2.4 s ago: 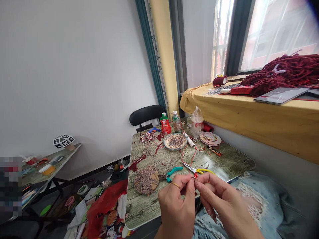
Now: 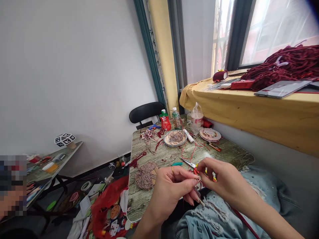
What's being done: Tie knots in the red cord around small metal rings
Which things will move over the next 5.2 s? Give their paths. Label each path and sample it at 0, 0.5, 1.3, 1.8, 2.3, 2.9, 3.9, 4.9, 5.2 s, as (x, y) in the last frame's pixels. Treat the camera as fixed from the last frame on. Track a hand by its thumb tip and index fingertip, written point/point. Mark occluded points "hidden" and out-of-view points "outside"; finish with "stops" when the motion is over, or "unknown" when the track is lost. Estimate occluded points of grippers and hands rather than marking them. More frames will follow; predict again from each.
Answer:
thin red cord with braided loop: (198, 185) (194, 181) (199, 184) (198, 191) (200, 187) (201, 189) (196, 182) (192, 178) (201, 186)
left hand: (197, 179)/(198, 180) (194, 178)/(195, 179) (196, 180)/(203, 181) (196, 183)/(194, 177) (183, 171)/(186, 171) (200, 187)/(200, 193) (191, 170)/(189, 178) (190, 166)/(189, 177) (186, 164)/(188, 173)
right hand: (201, 177)/(199, 177) (215, 172)/(210, 173) (194, 187)/(185, 180) (192, 183)/(197, 194) (199, 177)/(208, 189) (199, 180)/(211, 192) (198, 178)/(207, 189) (193, 179)/(194, 187) (196, 179)/(199, 185)

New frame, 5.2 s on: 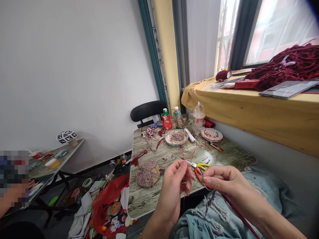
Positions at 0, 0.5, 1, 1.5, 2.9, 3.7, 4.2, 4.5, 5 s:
thin red cord with braided loop: (204, 186) (205, 182) (204, 179) (203, 178) (200, 177) (200, 174) stops
left hand: (189, 163)/(191, 173) (209, 178)/(203, 175) (206, 175)/(204, 178) (202, 174)/(202, 170) (197, 165)/(202, 170) (201, 170)/(197, 171) (199, 170)/(196, 171) (205, 179)/(201, 172) (204, 182)/(202, 183)
right hand: (200, 178)/(201, 185) (202, 167)/(202, 174) (202, 168)/(203, 176) (201, 168)/(203, 179) (200, 169)/(200, 173) (200, 172)/(203, 181) (201, 176)/(205, 185) (199, 175)/(206, 185) (203, 171)/(204, 178)

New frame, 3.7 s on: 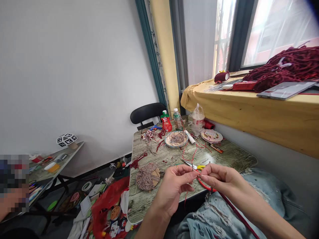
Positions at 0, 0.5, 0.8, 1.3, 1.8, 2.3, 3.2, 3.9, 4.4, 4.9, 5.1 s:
thin red cord with braided loop: (199, 177) (201, 181) (201, 181) (201, 178) (198, 174) (198, 177) (197, 179) (198, 184) (198, 184) (201, 196) (199, 194)
left hand: (199, 172)/(196, 173) (198, 172)/(195, 173) (204, 182)/(200, 175) (203, 184)/(202, 185) (198, 176)/(201, 180) (200, 178)/(200, 176) (192, 180)/(200, 180) (196, 180)/(198, 180) (198, 182)/(197, 185) (200, 189)/(197, 190) (199, 188)/(197, 190)
right hand: (199, 174)/(202, 184) (200, 179)/(205, 188) (198, 177)/(205, 187) (202, 173)/(203, 181) (204, 173)/(201, 174) (198, 179)/(202, 190) (198, 170)/(208, 182) (199, 183)/(195, 184) (199, 188)/(198, 200) (197, 191)/(198, 199) (197, 189)/(204, 195)

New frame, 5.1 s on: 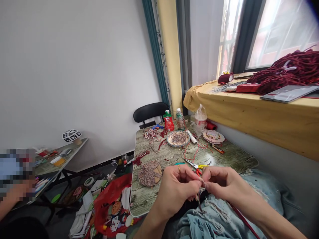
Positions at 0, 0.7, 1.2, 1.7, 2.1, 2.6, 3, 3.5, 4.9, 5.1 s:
thin red cord with braided loop: (201, 187) (200, 185) (200, 184) (197, 175) (202, 181) (204, 187) (203, 190) (202, 187) (193, 184) (197, 184)
left hand: (201, 182)/(200, 183) (199, 182)/(196, 183) (198, 182)/(197, 181) (196, 174)/(197, 176) (202, 179)/(201, 178) (202, 184)/(199, 183) (201, 184)/(201, 184) (199, 184)/(199, 184) (191, 179)/(191, 180) (192, 181)/(191, 183)
right hand: (199, 183)/(205, 189) (213, 166)/(206, 164) (202, 177)/(208, 189) (202, 180)/(196, 174) (198, 180)/(202, 190) (199, 179)/(197, 189) (196, 183)/(201, 189) (199, 174)/(198, 176) (203, 174)/(192, 180) (195, 178)/(202, 192)

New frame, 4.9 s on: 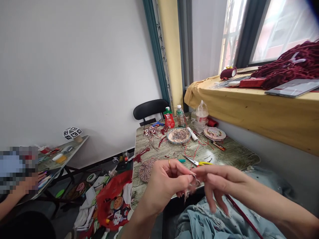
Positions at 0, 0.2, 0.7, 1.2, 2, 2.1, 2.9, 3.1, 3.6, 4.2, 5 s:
thin red cord with braided loop: (194, 182) (200, 183) (195, 172) (201, 175) (205, 189) (205, 189) (203, 190) (199, 186) (204, 188) (197, 173) (204, 178)
left hand: (193, 177)/(192, 178) (194, 179)/(193, 181) (193, 167)/(193, 170) (201, 175)/(199, 175) (205, 186)/(201, 182) (205, 186)/(201, 183) (202, 183)/(200, 185) (200, 183)/(196, 185) (202, 184)/(198, 184) (195, 173)/(196, 175) (192, 168)/(201, 168)
right hand: (205, 172)/(194, 178) (197, 176)/(204, 190) (199, 175)/(195, 172) (199, 177)/(203, 189) (203, 185)/(204, 191) (204, 183)/(203, 189) (193, 185)/(198, 188) (206, 166)/(204, 167) (202, 183)/(205, 195) (206, 178)/(201, 184) (202, 174)/(208, 189)

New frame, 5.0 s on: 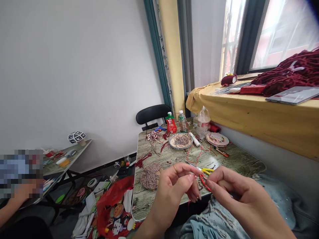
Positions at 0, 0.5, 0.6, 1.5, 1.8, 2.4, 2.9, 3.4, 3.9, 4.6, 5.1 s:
thin red cord with braided loop: (205, 185) (206, 189) (207, 191) (204, 178) (207, 181) (208, 189) (209, 188) (204, 194) (209, 188) (204, 180) (204, 182)
left hand: (193, 174)/(202, 174) (193, 190)/(201, 181) (205, 200)/(207, 180) (203, 174)/(210, 179) (205, 179)/(211, 177) (206, 181)/(214, 177) (204, 184)/(211, 180) (203, 188)/(210, 187) (204, 189)/(212, 187) (200, 187)/(207, 184) (199, 183)/(204, 176)
right hand: (204, 180)/(210, 197) (204, 178)/(212, 194) (203, 178)/(212, 193) (205, 178)/(205, 186) (204, 178)/(203, 182) (203, 185)/(203, 189) (203, 184)/(198, 179) (226, 176)/(218, 170) (211, 184)/(214, 196) (212, 180)/(218, 194) (208, 183)/(201, 184)

